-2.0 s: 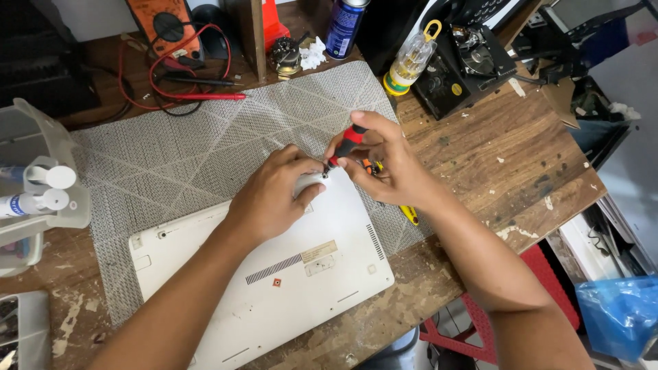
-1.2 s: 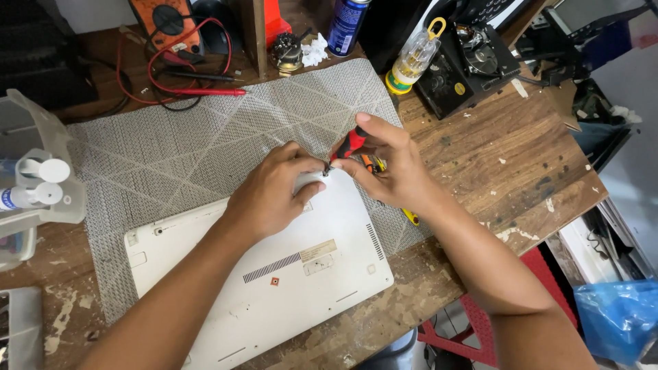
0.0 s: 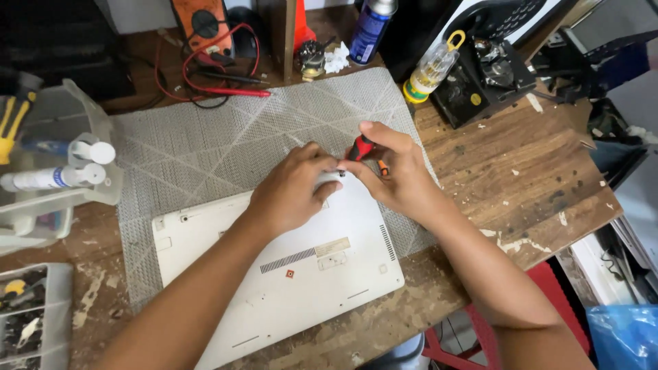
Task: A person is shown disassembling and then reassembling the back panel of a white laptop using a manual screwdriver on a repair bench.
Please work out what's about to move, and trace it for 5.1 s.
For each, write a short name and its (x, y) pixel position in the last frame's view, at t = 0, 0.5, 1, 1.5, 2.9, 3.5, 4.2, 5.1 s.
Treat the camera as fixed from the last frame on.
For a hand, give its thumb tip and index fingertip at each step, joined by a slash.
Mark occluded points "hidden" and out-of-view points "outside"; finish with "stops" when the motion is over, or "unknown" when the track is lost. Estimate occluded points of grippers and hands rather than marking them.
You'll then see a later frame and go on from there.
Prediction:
white laptop: (282, 261) (286, 261) (274, 268) (274, 268) (274, 268) (274, 271) (270, 222) (279, 210)
red and black screwdriver: (358, 152) (301, 182) outside outside outside outside (275, 264) (437, 147)
left hand: (332, 185)/(336, 170) (234, 225)/(222, 197) (193, 235)/(175, 210) (192, 238)/(181, 214) (195, 236)/(180, 212) (184, 228)/(162, 209) (201, 247)/(177, 212) (377, 224)/(378, 185)
right hand: (347, 163)/(365, 126) (320, 169)/(371, 105) (154, 212)/(136, 150) (163, 205)/(149, 148) (165, 206)/(170, 148) (278, 354)/(253, 296) (293, 218)/(286, 197) (379, 176)/(382, 164)

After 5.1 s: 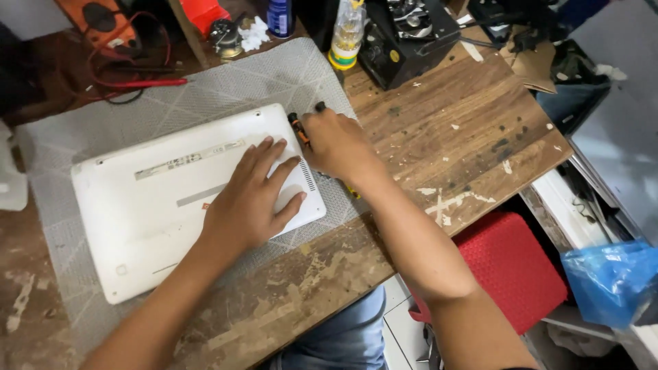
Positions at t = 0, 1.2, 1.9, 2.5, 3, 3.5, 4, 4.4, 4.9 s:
red and black screwdriver: (320, 111) (189, 213) stops
orange and black screwdriver: (300, 133) (227, 161) (229, 169) (237, 157) (228, 167) (238, 157) stops
left hand: (300, 199)/(297, 160) (215, 220)/(209, 207) (193, 198)/(192, 196) (198, 205)/(189, 199) (184, 201)/(177, 189) (196, 209)/(180, 188) (152, 189)/(176, 189) (189, 206)/(185, 196) (191, 206)/(187, 196)
right hand: (306, 151)/(310, 140) (224, 174)/(225, 108) (226, 177)/(245, 133) (233, 165)/(258, 121) (221, 174)/(252, 146) (227, 163)/(253, 128) (231, 158)/(254, 111) stops

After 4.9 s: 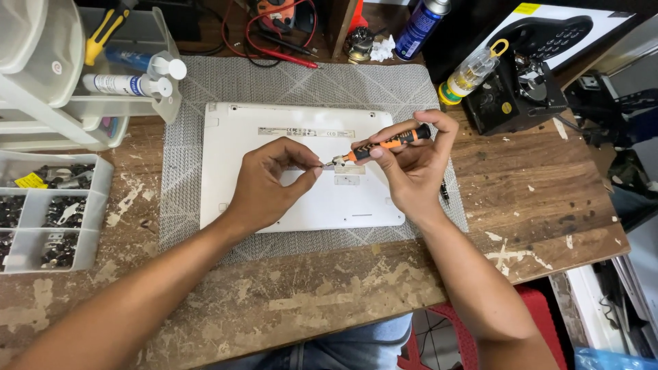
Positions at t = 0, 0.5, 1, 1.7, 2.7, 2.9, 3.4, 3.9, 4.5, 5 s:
orange and black screwdriver: (386, 145) (382, 149) (383, 150) (377, 156) (372, 153) (322, 173) (189, 213) (192, 217) (192, 217) (184, 225)
left hand: (316, 173)/(319, 163) (318, 176)/(319, 161) (318, 181)/(321, 161) (320, 184)/(322, 162) (286, 208)/(300, 170) (219, 211)/(231, 177) (182, 234)/(203, 182) (179, 236)/(202, 178) stops
right hand: (375, 147)/(421, 111) (373, 150)/(408, 121) (377, 148)/(412, 120) (366, 159)/(394, 130) (359, 159)/(410, 120) (308, 177)/(359, 131) (187, 224)/(181, 196) (198, 225)/(186, 206) (197, 225)/(187, 208) (190, 232)/(178, 220)

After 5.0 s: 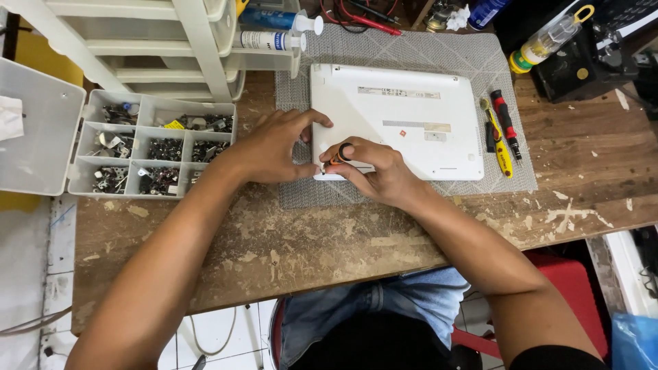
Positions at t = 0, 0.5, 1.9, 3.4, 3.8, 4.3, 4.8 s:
orange and black screwdriver: (337, 158) (334, 162) (332, 164) (333, 174) (331, 176) (332, 171) (338, 164)
right hand: (331, 168)/(344, 150) (329, 170)/(340, 154) (329, 175)/(345, 160) (326, 188)/(337, 184) (328, 186)/(339, 184) (330, 180)/(335, 178) (337, 176)/(351, 165)

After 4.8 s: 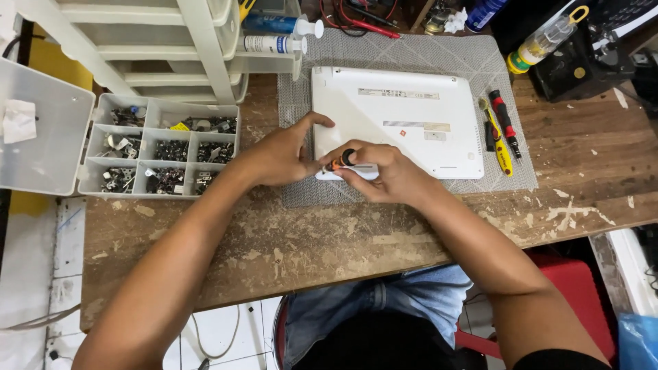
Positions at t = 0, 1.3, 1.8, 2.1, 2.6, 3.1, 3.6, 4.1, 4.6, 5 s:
orange and black screwdriver: (339, 162) (329, 184) (329, 180) (328, 186) (340, 173) (333, 178) (339, 174) (337, 176) (344, 168) (342, 173)
right hand: (339, 174)/(352, 162) (332, 190)/(333, 199) (326, 196)/(322, 187) (337, 202)/(320, 180) (331, 189)/(346, 190) (331, 194)/(338, 196) (332, 186)/(349, 186) (333, 184)/(345, 186) (345, 180)/(356, 181) (338, 184)/(360, 185)

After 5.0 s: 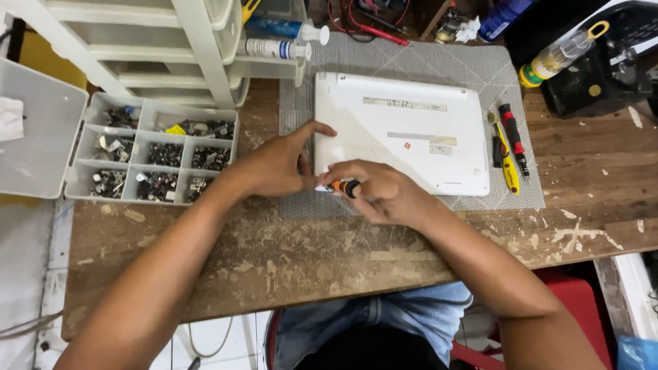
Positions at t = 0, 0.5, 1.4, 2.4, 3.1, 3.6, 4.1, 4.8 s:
orange and black screwdriver: (342, 186) (335, 189) (333, 185) (387, 125) (391, 120) (394, 121) (400, 119) (402, 121)
left hand: (320, 183)/(333, 139) (310, 183)/(330, 137) (309, 182)/(330, 137) (324, 176)/(335, 138) (347, 158)/(352, 147) (345, 154)/(348, 152) stops
right hand: (337, 197)/(360, 200) (327, 199)/(347, 203) (332, 192)/(343, 198) (372, 143)/(433, 89) (376, 136)/(427, 82) (373, 135)/(424, 83) (380, 131)/(435, 88) (384, 137)/(440, 93)

